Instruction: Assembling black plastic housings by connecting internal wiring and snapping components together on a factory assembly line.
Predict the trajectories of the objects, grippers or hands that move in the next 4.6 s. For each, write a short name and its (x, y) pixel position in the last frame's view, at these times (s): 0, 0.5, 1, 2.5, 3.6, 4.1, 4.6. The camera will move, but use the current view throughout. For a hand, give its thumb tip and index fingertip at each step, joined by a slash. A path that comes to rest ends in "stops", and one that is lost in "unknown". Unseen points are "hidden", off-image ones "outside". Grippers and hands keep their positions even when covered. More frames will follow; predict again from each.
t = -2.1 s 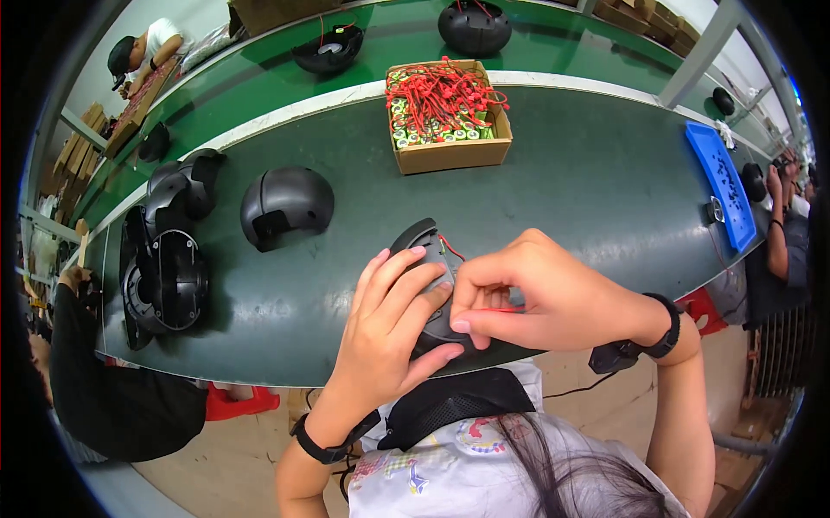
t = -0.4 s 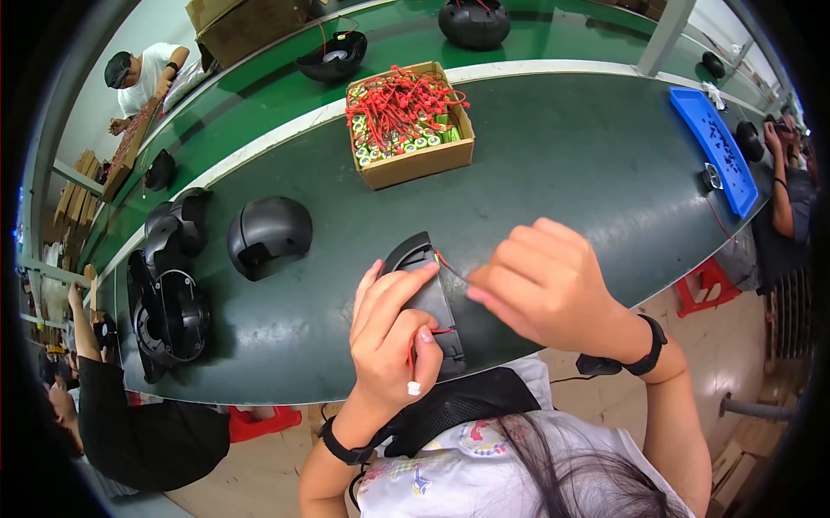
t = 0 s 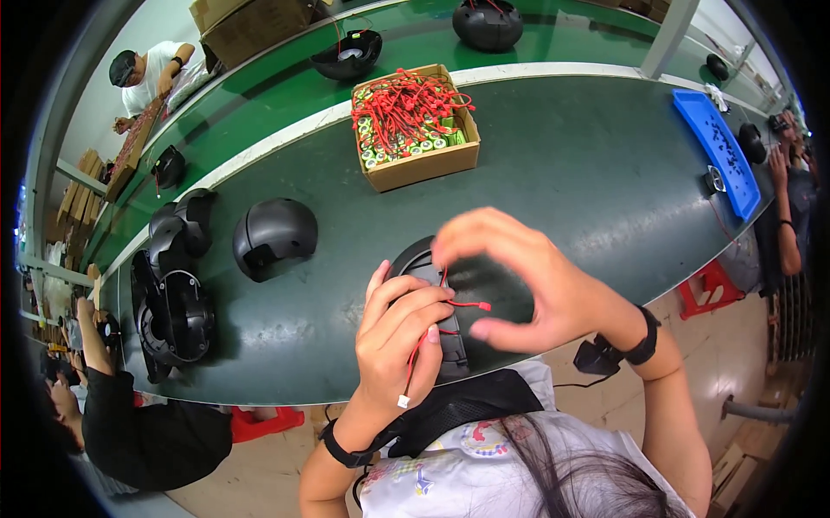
black half housing with red wires: (431, 308) (426, 317) (406, 338) (275, 351) (329, 341) (330, 340) (323, 316)
black domed cover half: (275, 238) (275, 238) (275, 238) (264, 246) (387, 329) (393, 334) (383, 332)
left hand: (434, 326)/(448, 314) (424, 336)/(442, 307) (398, 348)/(420, 317) (266, 361)/(277, 342) (327, 347)/(345, 330) (324, 354)/(346, 333) (414, 383)/(291, 303)
right hand: (474, 313)/(457, 265) (445, 280)/(420, 247) (441, 296)/(414, 261) (276, 253)/(251, 202) (369, 269)/(327, 261) (371, 295)/(334, 276) (378, 279)/(348, 244)

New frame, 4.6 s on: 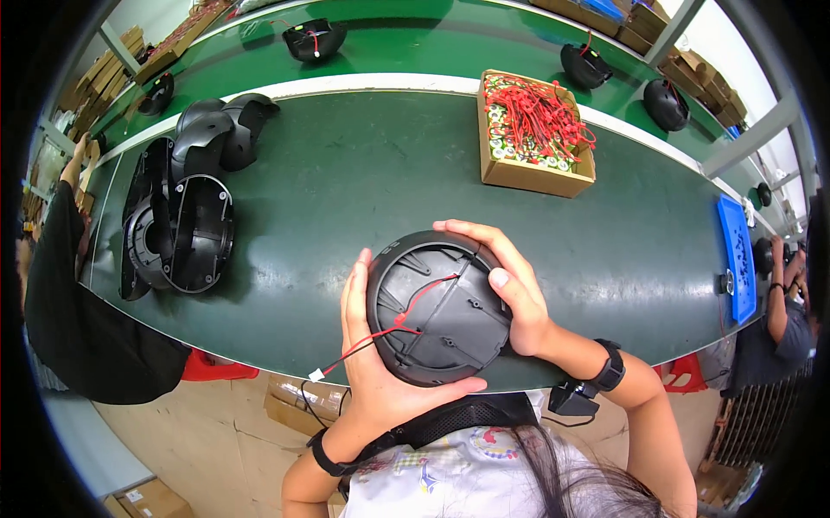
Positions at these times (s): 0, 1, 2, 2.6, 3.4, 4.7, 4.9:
black half housing with red wires: (412, 293) (425, 302) (578, 16) (581, 38) stops
black domed cover half: (467, 326) (477, 342) (569, 43) (583, 60) stops
black half housing with red wires: (586, 66) (586, 66) (586, 66) (586, 66) (556, 237) (405, 330) (410, 325)
left hand: (478, 386)/(367, 265) (466, 399)/(397, 261) (423, 332)/(397, 274) (403, 308)/(392, 280) (513, 369)/(412, 193) (414, 334)/(427, 303) (404, 333)/(427, 288)
right hand: (490, 272)/(451, 222) (505, 281)/(463, 241) (565, 70)/(593, 17) (565, 65)/(601, 40) (537, 330)/(568, 307) (428, 359)/(411, 268) (461, 234)/(461, 193)

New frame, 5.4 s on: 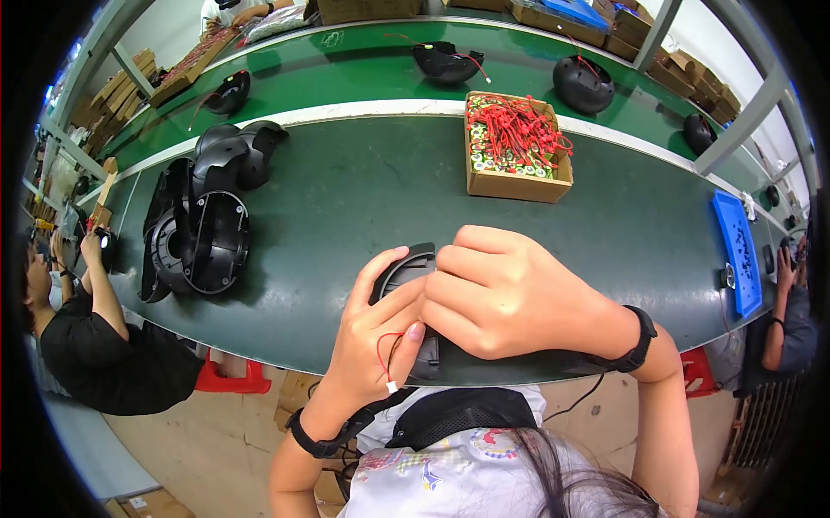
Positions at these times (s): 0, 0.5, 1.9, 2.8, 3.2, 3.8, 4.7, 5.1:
black half housing with red wires: (412, 308) (401, 323) (251, 336) (357, 300) (348, 291) (363, 293) stops
black domed cover half: (218, 241) (218, 241) (370, 273) (404, 210) (405, 282) (425, 295) stops
left hand: (418, 323)/(438, 295) (390, 329)/(415, 287) (215, 350)/(227, 306) (345, 308)/(357, 267) (341, 297)/(356, 261) (359, 308)/(382, 272) (365, 313)/(387, 276) (356, 308)/(381, 264)
right hand: (445, 314)/(457, 302) (427, 284)/(397, 252) (395, 236)/(391, 237) (407, 261)/(417, 183) (407, 287)/(423, 227) (411, 273)/(399, 229) (428, 273)/(391, 229) (432, 267)/(393, 231)

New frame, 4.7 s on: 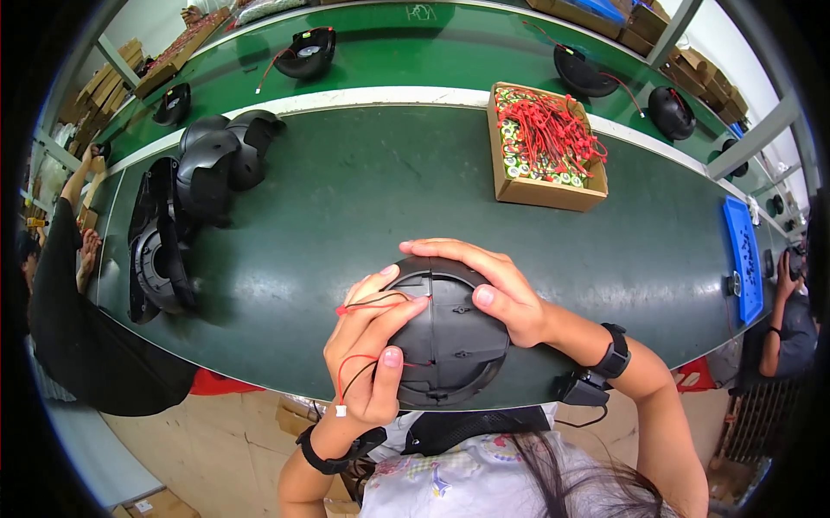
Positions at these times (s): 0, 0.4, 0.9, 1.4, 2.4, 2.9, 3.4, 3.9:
black half housing with red wires: (407, 332) (409, 335) (410, 330) (412, 332) (410, 332) (402, 304) (419, 313) (425, 310)
black domed cover half: (469, 330) (468, 332) (470, 330) (471, 333) (473, 333) (460, 329) (473, 351) (475, 346)
left hand: (399, 351)/(418, 301) (388, 345)/(412, 289) (389, 343)/(407, 282) (390, 348)/(407, 286) (400, 353)/(416, 288) (432, 373)/(353, 263) (455, 401)/(391, 256) unknown
right hand: (468, 302)/(421, 246) (474, 296)/(423, 248) (469, 281)/(420, 244) (467, 294)/(426, 248) (474, 292)/(419, 254) (490, 273)/(454, 229) (523, 274)/(452, 230) (515, 282)/(467, 232)

